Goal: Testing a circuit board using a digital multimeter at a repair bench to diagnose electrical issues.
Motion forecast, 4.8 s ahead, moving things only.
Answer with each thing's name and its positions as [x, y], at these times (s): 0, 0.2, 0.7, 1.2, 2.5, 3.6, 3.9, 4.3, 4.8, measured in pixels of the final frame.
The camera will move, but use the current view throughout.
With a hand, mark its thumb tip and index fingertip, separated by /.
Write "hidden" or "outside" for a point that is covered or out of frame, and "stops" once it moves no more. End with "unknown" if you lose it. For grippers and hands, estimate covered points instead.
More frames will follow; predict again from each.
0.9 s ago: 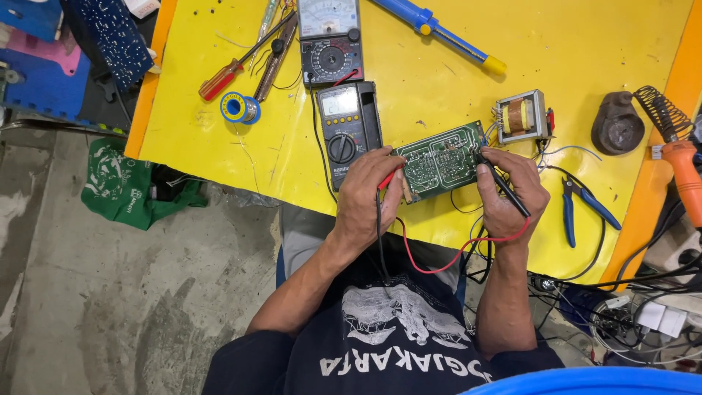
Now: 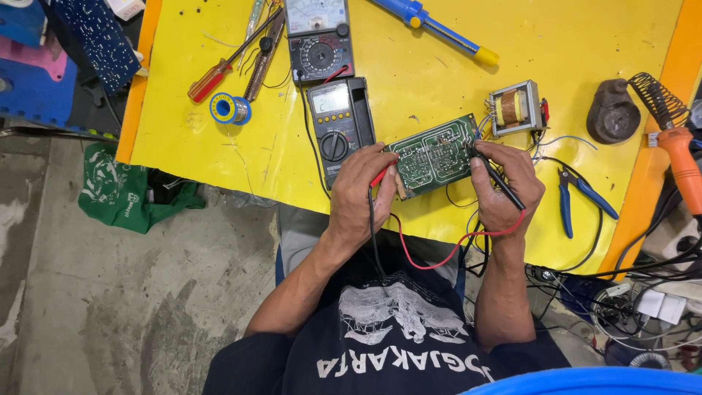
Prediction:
red multimeter probe: [380, 177] [380, 176] [379, 176] [379, 177] [379, 176] [379, 175] [380, 176] [380, 177] [365, 175]

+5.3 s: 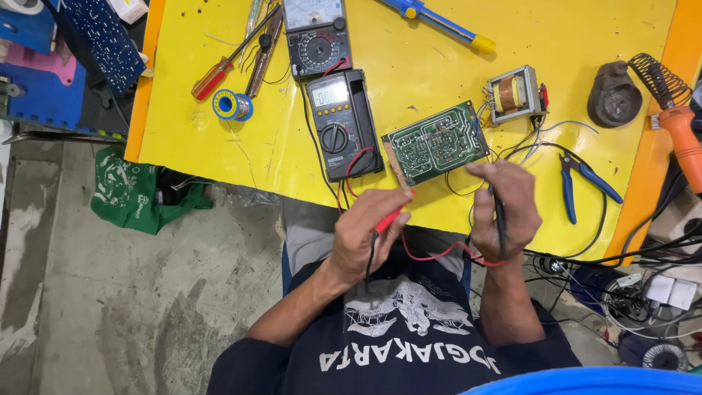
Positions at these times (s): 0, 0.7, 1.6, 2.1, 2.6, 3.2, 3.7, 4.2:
red multimeter probe: [387, 221] [471, 237] [458, 235] [457, 234] [445, 221] stops
black multimeter probe: [500, 219] [481, 206] [465, 208] [470, 202] [460, 192] stops
left hand: [411, 217]/[414, 198] [392, 185]/[400, 174] [395, 170]/[394, 175] [397, 168]/[395, 177] [397, 167]/[391, 179] [399, 171]/[388, 181] [400, 173]/[391, 181] [403, 176]/[386, 188]
right hand: [472, 188]/[473, 168] [447, 220]/[448, 207] [436, 220]/[436, 212] [436, 214]/[437, 199] [427, 203]/[428, 188] [429, 201]/[430, 187] stops

